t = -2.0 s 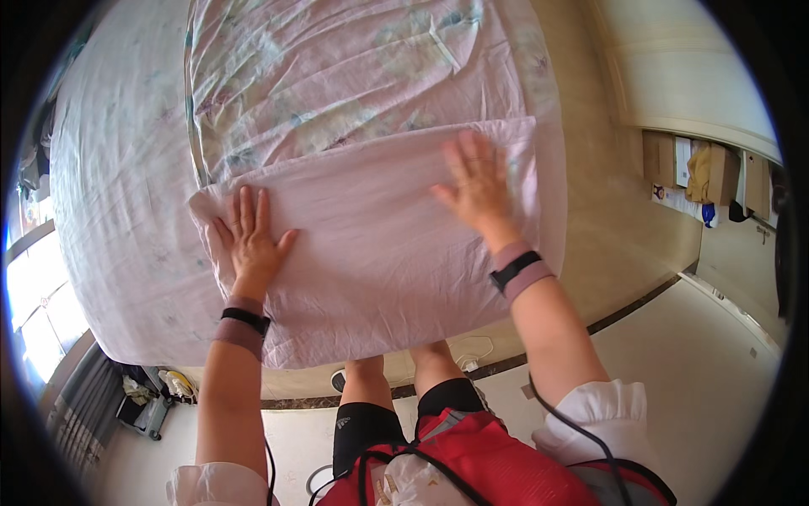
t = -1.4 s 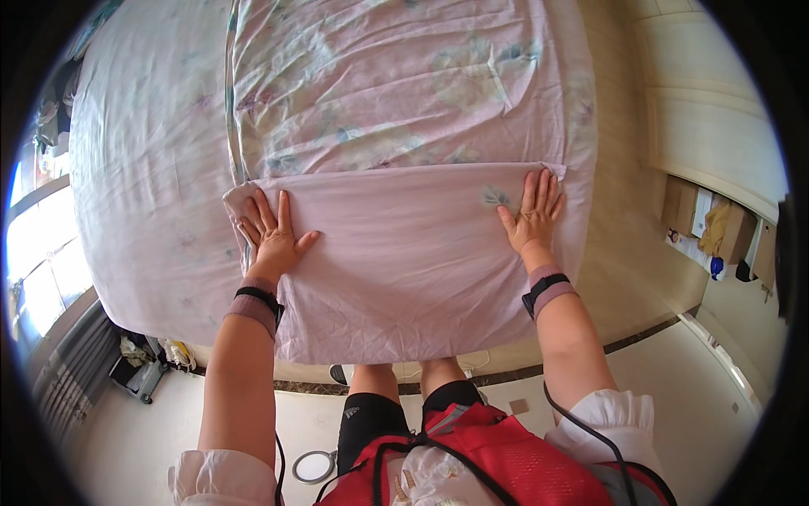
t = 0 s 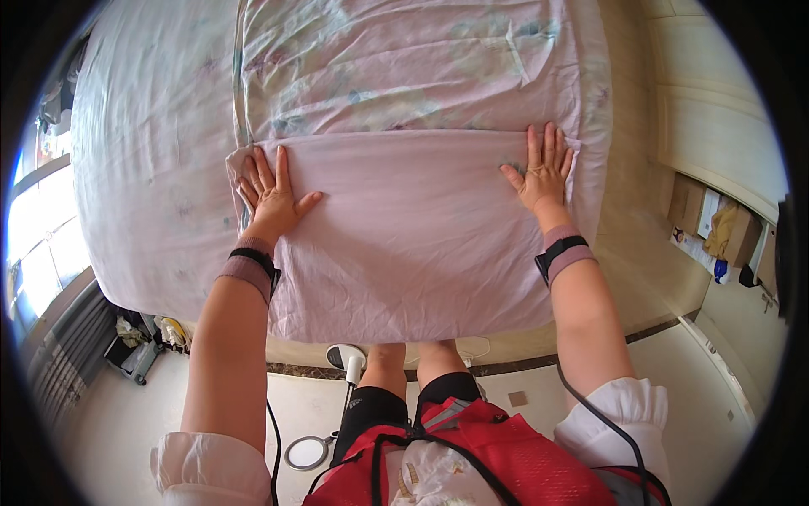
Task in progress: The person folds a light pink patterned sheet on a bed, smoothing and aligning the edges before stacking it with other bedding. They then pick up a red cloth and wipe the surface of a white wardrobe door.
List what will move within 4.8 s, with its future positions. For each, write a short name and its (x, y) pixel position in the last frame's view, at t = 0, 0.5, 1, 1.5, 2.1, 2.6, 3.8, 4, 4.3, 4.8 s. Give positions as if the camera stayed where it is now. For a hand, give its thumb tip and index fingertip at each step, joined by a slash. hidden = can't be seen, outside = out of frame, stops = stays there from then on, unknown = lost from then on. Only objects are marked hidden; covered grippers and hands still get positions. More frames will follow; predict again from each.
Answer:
light pink patterned sheet: (407, 145) (421, 163) (410, 160) (406, 156) (411, 177) (392, 137) (412, 216) (411, 265) (411, 280) (441, 132)
right hand: (501, 165)/(531, 125) (410, 217)/(424, 177) (502, 228)/(536, 196) (509, 215)/(552, 189) (472, 291)/(495, 263) (530, 276)/(557, 269) (558, 397)/(557, 383) (549, 424)/(554, 403) (578, 409)/(574, 382) (680, 145)/(653, 131)

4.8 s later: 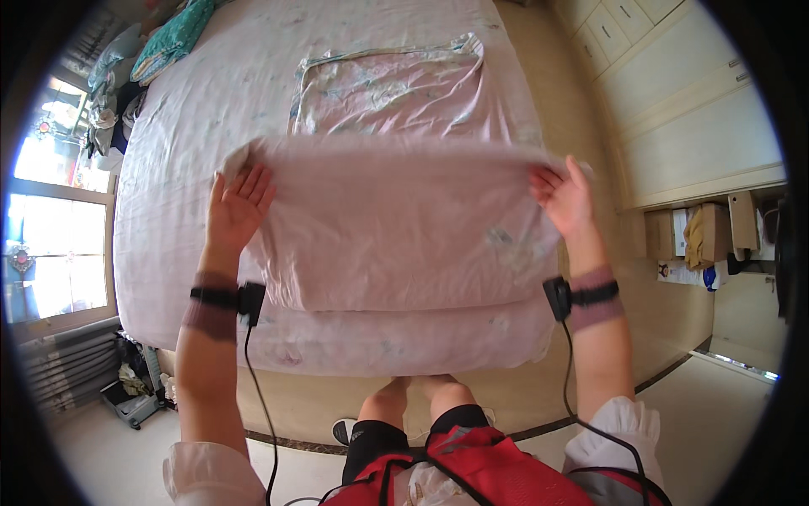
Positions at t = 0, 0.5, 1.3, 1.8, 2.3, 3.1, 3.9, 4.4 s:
light pink patterned sheet: (402, 190) (395, 176) (402, 215) (400, 209) (391, 207) (399, 200) (395, 201) (396, 195)
left hand: (219, 174)/(245, 168) (287, 266)/(274, 271) (310, 339)/(291, 343) (340, 234)/(318, 202) (312, 195)/(298, 181) (341, 240)/(323, 208) (377, 225)/(360, 190) (323, 230)/(303, 198)
right hand: (567, 159)/(550, 162) (522, 272)/(526, 277) (522, 315)/(528, 313) (495, 187)/(499, 171) (473, 171)/(476, 155) (472, 204)/(492, 170) (374, 225)/(380, 189) (470, 194)/(487, 164)

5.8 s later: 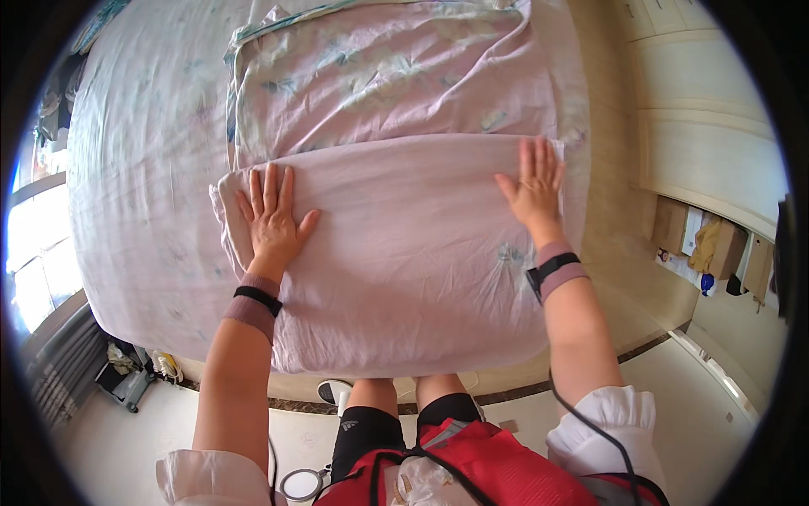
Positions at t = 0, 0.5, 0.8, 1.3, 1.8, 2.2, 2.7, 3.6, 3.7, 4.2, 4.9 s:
light pink patterned sheet: (398, 171) (392, 173) (399, 176) (404, 181) (392, 190) (396, 200) (406, 205) (422, 209) (434, 200) (433, 190) (392, 178)
left hand: (316, 211)/(290, 168) (308, 221)/(286, 179) (306, 205)/(283, 167) (319, 278)/(290, 240) (310, 277)/(284, 240) (312, 269)/(284, 240) (329, 329)/(304, 298) (454, 280)/(402, 270) (480, 259)/(418, 255) (493, 252)/(435, 246) (479, 264)/(438, 260)

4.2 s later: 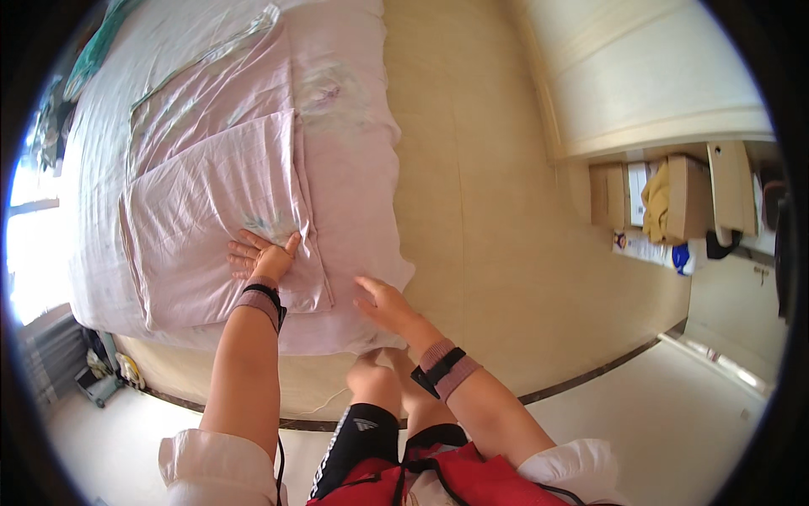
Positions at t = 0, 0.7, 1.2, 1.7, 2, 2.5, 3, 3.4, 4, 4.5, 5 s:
light pink patterned sheet: (221, 183) (216, 184) (207, 179) (221, 177) (217, 174) (220, 173) (218, 165) (215, 161) (211, 159) (215, 165) (219, 171)
left hand: (298, 236)/(239, 232) (293, 250)/(255, 248) (315, 246)/(257, 248) (315, 252)/(257, 256) (319, 250)/(261, 255) unknown
right hand: (355, 302)/(354, 278) (278, 255)/(252, 238) (301, 144)/(280, 111) unknown

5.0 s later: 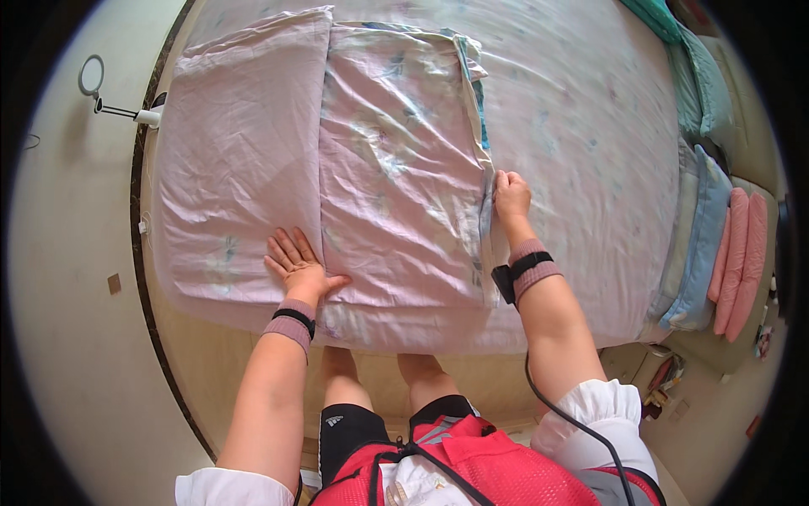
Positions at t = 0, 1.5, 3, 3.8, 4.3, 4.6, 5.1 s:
left hand: (346, 283)/(288, 230) (347, 283)/(289, 232) (361, 239)/(330, 179) (389, 180)/(344, 122) unknown
right hand: (495, 167)/(494, 184) (492, 151)/(493, 171) (485, 222)/(492, 231) (481, 87)/(483, 92) (482, 55)/(478, 50) (464, 56)/(449, 48) (501, 48)/(502, 51)

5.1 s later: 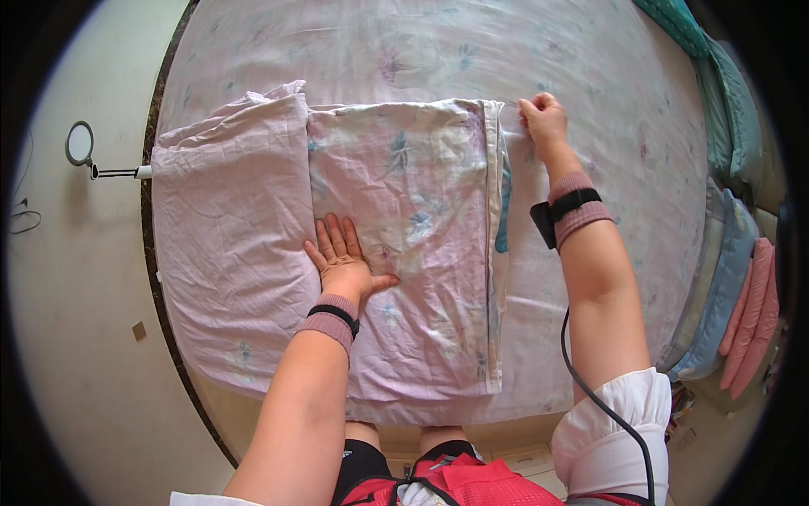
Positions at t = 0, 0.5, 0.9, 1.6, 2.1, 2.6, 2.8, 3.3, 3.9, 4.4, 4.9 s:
right hand: (518, 101)/(519, 104) (488, 106)/(487, 105) (471, 83)/(478, 80) (545, 336)/(547, 340) (484, 107)/(490, 107) (492, 97)/(492, 101) (479, 98)/(496, 108) (467, 109)/(477, 92) (425, 172)/(456, 121) (460, 280)/(493, 236) (485, 358)/(501, 338)

